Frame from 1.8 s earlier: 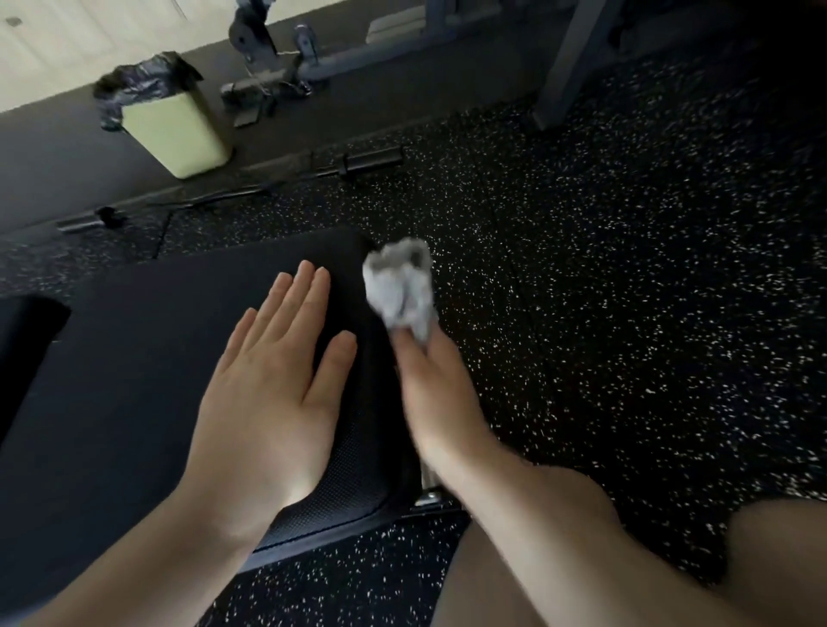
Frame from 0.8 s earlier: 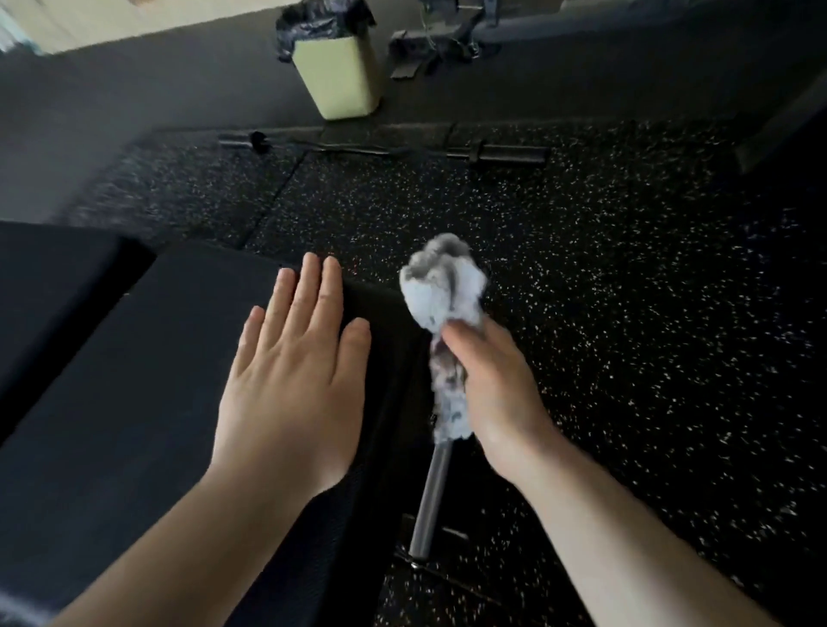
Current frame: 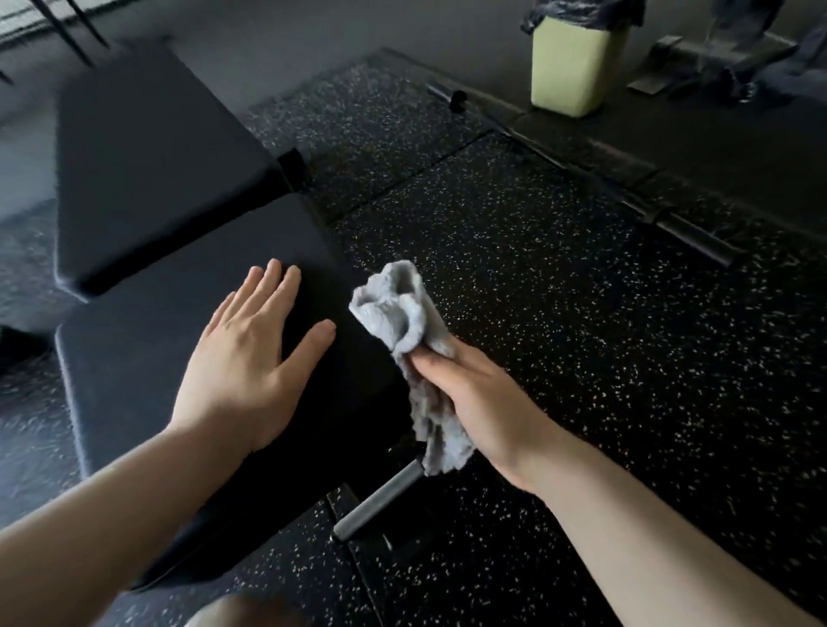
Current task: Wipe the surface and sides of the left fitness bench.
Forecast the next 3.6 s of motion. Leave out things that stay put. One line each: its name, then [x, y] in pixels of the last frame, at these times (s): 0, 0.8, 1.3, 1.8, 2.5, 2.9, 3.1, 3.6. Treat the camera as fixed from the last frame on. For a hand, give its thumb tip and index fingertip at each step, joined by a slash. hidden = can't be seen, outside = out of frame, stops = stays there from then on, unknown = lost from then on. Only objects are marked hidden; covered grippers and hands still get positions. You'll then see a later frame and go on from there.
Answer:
light gray cleaning cloth: [411, 339] [371, 259] [351, 245] [347, 260] [363, 272] [366, 276] [341, 247] [337, 234]
left hand: [329, 322]/[296, 258] [324, 318]/[292, 258] [325, 312]/[298, 279] [330, 290]/[300, 243] [327, 294]/[297, 260] stops
right hand: [420, 338]/[392, 330] [361, 296]/[342, 313] [345, 270]/[327, 234] [350, 277]/[337, 237] [363, 281]/[344, 255] [370, 288]/[350, 262] [343, 256]/[335, 226] [334, 250]/[343, 238]

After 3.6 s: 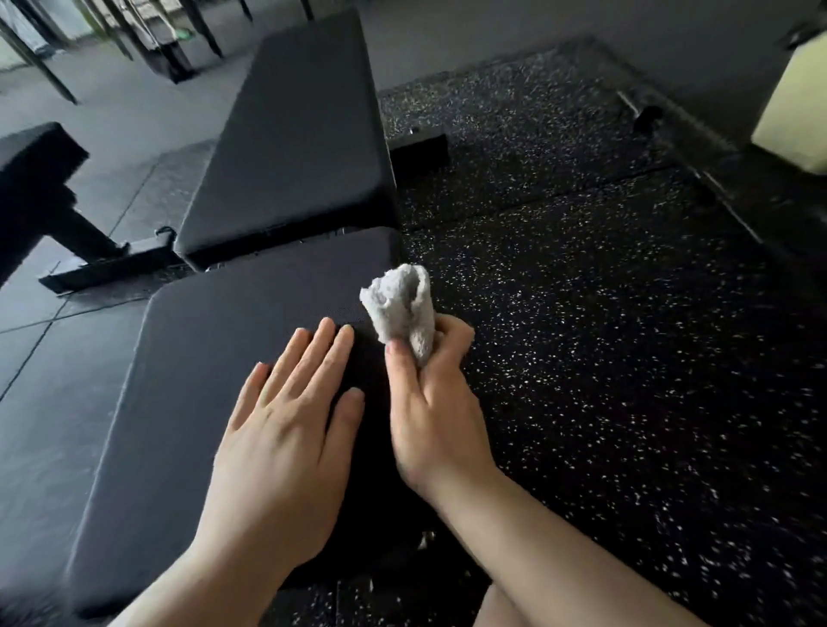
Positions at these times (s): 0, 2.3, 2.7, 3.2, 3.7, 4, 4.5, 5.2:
light gray cleaning cloth: [403, 308] hidden [409, 230] [392, 222] [378, 215] [402, 266] [372, 156] [364, 175]

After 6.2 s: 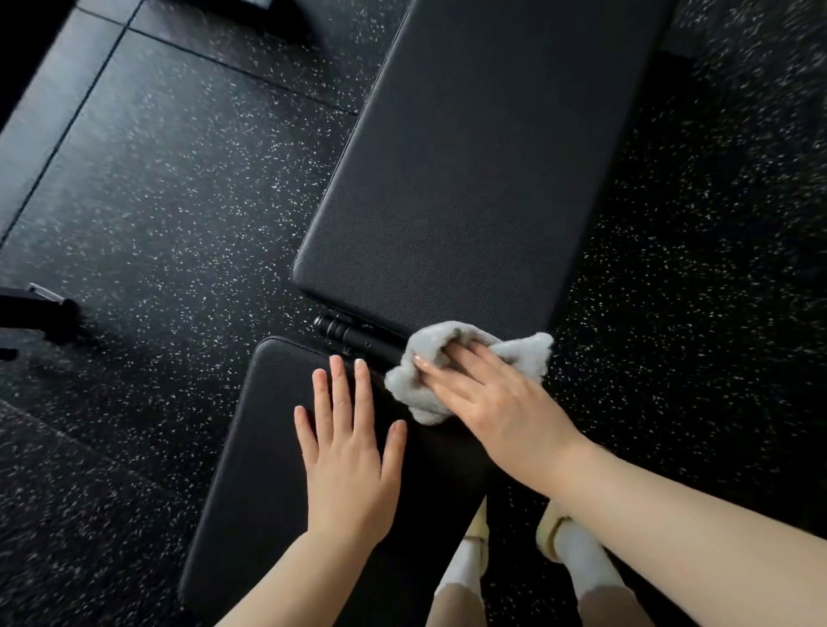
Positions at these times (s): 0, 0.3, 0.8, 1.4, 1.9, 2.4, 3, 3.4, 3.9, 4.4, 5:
light gray cleaning cloth: [455, 363] [495, 288] [565, 259] [599, 202] [594, 169] [618, 112] [631, 98] [638, 67] [642, 70] [600, 153] [575, 235]
left hand: [398, 419]/[356, 362] [467, 371]/[445, 312] [510, 290]/[512, 237] [555, 199]/[562, 145] [557, 199]/[561, 147] [555, 199]/[555, 152] [586, 104]/[598, 53] [587, 101]/[598, 52] [584, 106]/[593, 56] [523, 259]/[548, 194] [515, 276]/[524, 227]
right hand: [468, 391]/[432, 361] [495, 315]/[487, 268] [560, 285]/[593, 247] [582, 228]/[584, 207] [592, 186]/[608, 173] [607, 138]/[638, 115] [620, 122]/[648, 105] [626, 84]/[655, 71] [625, 81]/[650, 75] [584, 172]/[617, 142] [564, 256]/[561, 259]

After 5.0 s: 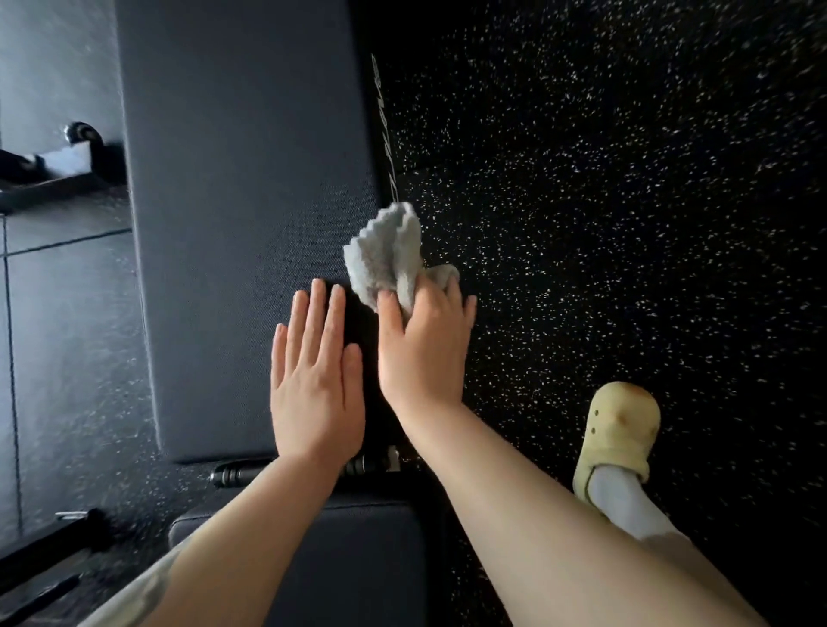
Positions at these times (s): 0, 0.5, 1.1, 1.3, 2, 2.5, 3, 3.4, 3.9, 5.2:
light gray cleaning cloth: [390, 259] [394, 278] [410, 377] [389, 254] [385, 254] [370, 168] [354, 42] outside outside outside
left hand: [344, 343]/[329, 287] [345, 344]/[331, 288] [346, 345]/[330, 289] [348, 345]/[331, 289] [336, 272]/[334, 220] [328, 95]/[320, 43] [315, 80]/[313, 34] [317, 76]/[317, 37] [318, 63]/[320, 14] outside
right hand: [385, 290]/[399, 283] [380, 306]/[388, 281] [392, 401]/[406, 357] [386, 262]/[391, 261] [382, 279]/[396, 242] [365, 185]/[387, 152] [349, 52]/[369, 49] outside outside outside

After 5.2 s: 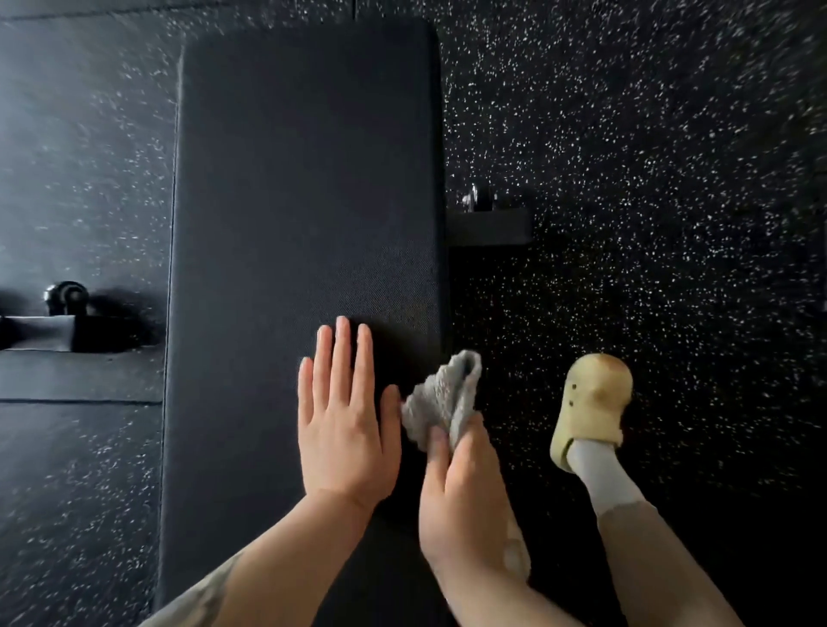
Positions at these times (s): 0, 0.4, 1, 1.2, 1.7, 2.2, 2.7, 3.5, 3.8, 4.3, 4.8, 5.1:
light gray cleaning cloth: [443, 401] [434, 279] [435, 269] [434, 278] [432, 241] [432, 223] [429, 172] [414, 28] [432, 127] [407, 26] [366, 37] [296, 46]
left hand: [383, 384]/[357, 330] [383, 376]/[358, 322] [341, 141]/[309, 94] [341, 141]/[310, 95] [342, 146]/[312, 103] [341, 147]/[311, 108] [342, 147]/[309, 114] [339, 94]/[298, 56] [342, 90]/[297, 65] [263, 73]/[211, 63] [250, 67]/[198, 77] [252, 77]/[202, 84]
right hand: [434, 423]/[443, 410] [433, 298]/[442, 299] [430, 278]/[440, 279] [428, 268]/[435, 289] [420, 232]/[429, 255] [416, 234]/[442, 211] [415, 177]/[439, 169] [415, 26]/[425, 49] [411, 120]/[427, 147] [406, 29]/[406, 41] [376, 39]/[358, 40] [307, 49]/[298, 56]

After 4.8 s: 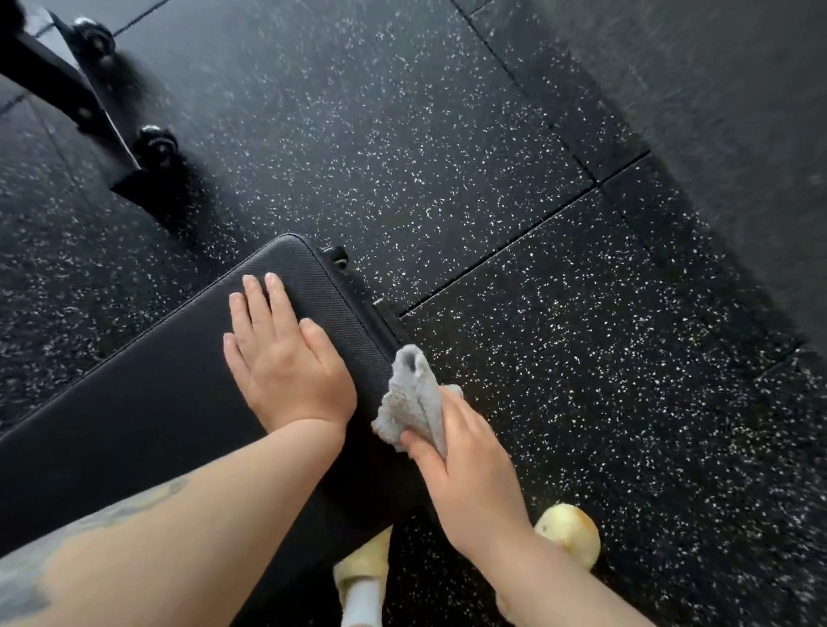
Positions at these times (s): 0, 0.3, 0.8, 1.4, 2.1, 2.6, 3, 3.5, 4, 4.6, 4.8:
light gray cleaning cloth: [412, 401] [365, 332] [348, 310] [331, 268] [402, 354] [373, 331] [304, 247] [260, 241] [238, 259] [156, 317] [207, 279]
left hand: [298, 324]/[262, 277] [298, 324]/[263, 281] [299, 324]/[265, 281] [299, 326]/[265, 284] [327, 346]/[290, 309] [330, 351]/[291, 313] [327, 349]/[293, 313] [333, 354]/[298, 315] [228, 343]/[167, 359] [197, 344]/[152, 367] [192, 344]/[144, 365]
right hand: [402, 428]/[416, 381] [357, 360]/[367, 329] [348, 333]/[356, 297] [334, 282]/[334, 260] [392, 373]/[386, 333] [363, 359]/[362, 310] [301, 268]/[313, 244] [263, 247]/[268, 245] [233, 270]/[267, 268] [170, 325]/[144, 328] [214, 280]/[198, 296]

